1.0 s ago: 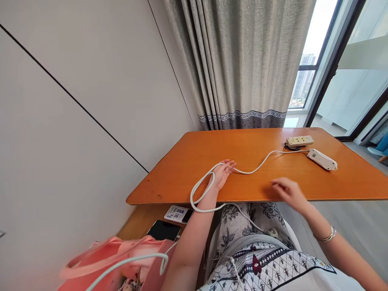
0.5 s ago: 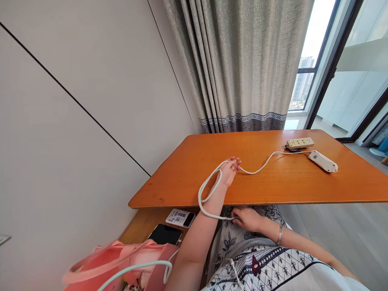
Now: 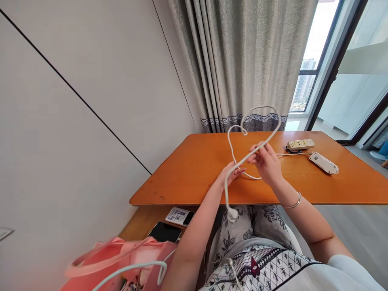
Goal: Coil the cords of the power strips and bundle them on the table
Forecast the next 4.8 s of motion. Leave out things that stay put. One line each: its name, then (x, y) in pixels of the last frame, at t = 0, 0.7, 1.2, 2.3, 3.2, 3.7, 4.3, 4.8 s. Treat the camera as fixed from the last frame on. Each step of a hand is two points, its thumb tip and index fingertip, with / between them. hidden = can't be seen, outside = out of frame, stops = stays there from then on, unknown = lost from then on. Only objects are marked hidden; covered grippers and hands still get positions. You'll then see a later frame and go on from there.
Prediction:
white power strip with white cord: (324, 163) (324, 163) (323, 162) (324, 163) (338, 159) (331, 159) stops
cream power strip with black cord: (301, 145) (301, 145) (301, 145) (301, 145) (301, 145) (301, 145) (273, 131) (280, 114)
left hand: (239, 163)/(240, 161) (204, 146)/(207, 148) unknown
right hand: (259, 146)/(257, 148) (246, 164)/(243, 161) (257, 181)/(253, 180) (277, 159)/(276, 154) (317, 160)/(325, 161) (295, 149)/(293, 143) (270, 137)/(273, 126) (284, 122)/(296, 100)

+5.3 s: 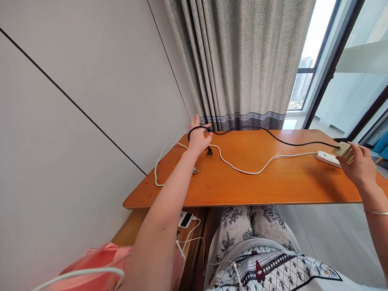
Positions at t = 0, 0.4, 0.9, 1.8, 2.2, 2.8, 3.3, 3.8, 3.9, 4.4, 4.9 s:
white power strip with white cord: (329, 158) (329, 158) (329, 158) (329, 158) (333, 156) (301, 160) (277, 163) (283, 166) (283, 168) (252, 169) (250, 166)
cream power strip with black cord: (345, 152) (348, 169) (346, 168) (343, 166) (343, 167) (332, 169) (286, 173) (290, 178) (289, 177) (253, 187) (248, 183)
left hand: (211, 133)/(209, 123) (210, 154)/(209, 152) (206, 152)/(206, 161) (237, 172)/(241, 164) (237, 168)/(241, 165) (240, 148)/(238, 151) (255, 155)/(242, 141) (272, 170)/(270, 171) (264, 167)/(261, 170) (239, 164)/(233, 169) (226, 149)/(226, 155)
right hand: (338, 156)/(346, 142) (338, 171)/(331, 162) unknown

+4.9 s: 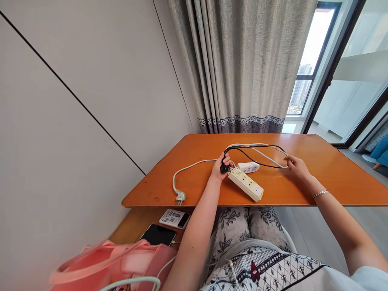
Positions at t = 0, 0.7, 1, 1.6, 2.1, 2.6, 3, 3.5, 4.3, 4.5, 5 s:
white power strip with white cord: (248, 167) (245, 166) (246, 167) (246, 164) (243, 164) (244, 164) (250, 171) (251, 172) (252, 173) (255, 172) (261, 170)
cream power strip with black cord: (246, 184) (241, 185) (242, 185) (246, 185) (241, 184) (244, 184) (260, 190) (265, 191) (263, 191) (259, 190) (257, 190)
left hand: (225, 150)/(225, 156) (220, 152)/(221, 156) (221, 152)/(221, 156) (227, 149)/(228, 153) (220, 150)/(221, 155) (224, 149)/(225, 154) (239, 152)/(245, 155) (252, 170)/(255, 156) (249, 166)/(246, 166) (246, 162)/(243, 163) (246, 164)/(243, 163)
right hand: (286, 160)/(284, 161) (285, 162)/(285, 166) (285, 165)/(286, 163) (276, 187)/(270, 177) (286, 177)/(281, 178) (277, 186)/(276, 187) (262, 167)/(260, 174) (252, 132)/(249, 140) (253, 149)/(252, 152) (250, 155)/(248, 155) (250, 160)/(252, 162)

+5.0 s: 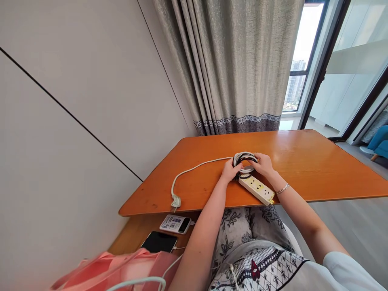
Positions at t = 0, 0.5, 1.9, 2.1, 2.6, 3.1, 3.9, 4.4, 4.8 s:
white power strip with white cord: (259, 168) (265, 166) (268, 166) (268, 164) (269, 166) (269, 165) hidden hidden hidden
cream power strip with black cord: (256, 189) (257, 188) (260, 189) (259, 190) (259, 191) (261, 194) (263, 198) (263, 202) (265, 204)
left hand: (243, 164)/(241, 163) (241, 163)/(242, 162) (249, 166)/(246, 167) (244, 162)/(247, 161) (247, 165)/(242, 161) (252, 176)/(245, 154) (243, 166)/(247, 154) (238, 164)/(248, 155) (247, 165)/(245, 158)
right hand: (247, 160)/(249, 161) (248, 160)/(249, 164) (249, 155)/(244, 151) (250, 155)/(244, 150) (245, 160)/(242, 159) (249, 157)/(246, 156) (255, 152)/(252, 155) (254, 156)/(250, 158) (257, 154)/(252, 156)

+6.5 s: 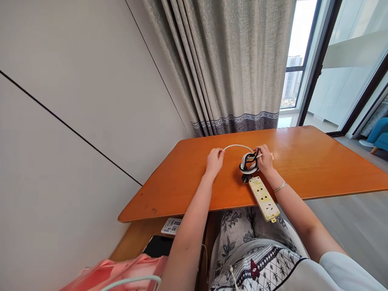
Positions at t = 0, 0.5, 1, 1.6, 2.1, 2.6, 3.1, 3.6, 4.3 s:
white power strip with white cord: (270, 157) (275, 167) (249, 171) (231, 168) (198, 168) (184, 172) (169, 176) stops
cream power strip with black cord: (264, 198) (263, 200) (246, 190) (238, 174) (207, 165) (186, 170) (188, 175) (183, 174) (183, 174)
left hand: (223, 152)/(225, 153) (245, 158)/(244, 151) (246, 174)/(232, 147) unknown
right hand: (257, 150)/(253, 152) (253, 146)/(250, 149) (249, 126)/(248, 131) (259, 132)/(261, 132) (241, 153)/(242, 152) (239, 156)/(241, 156) (244, 158)/(245, 158) (245, 159)/(245, 159) (245, 168)/(244, 163)

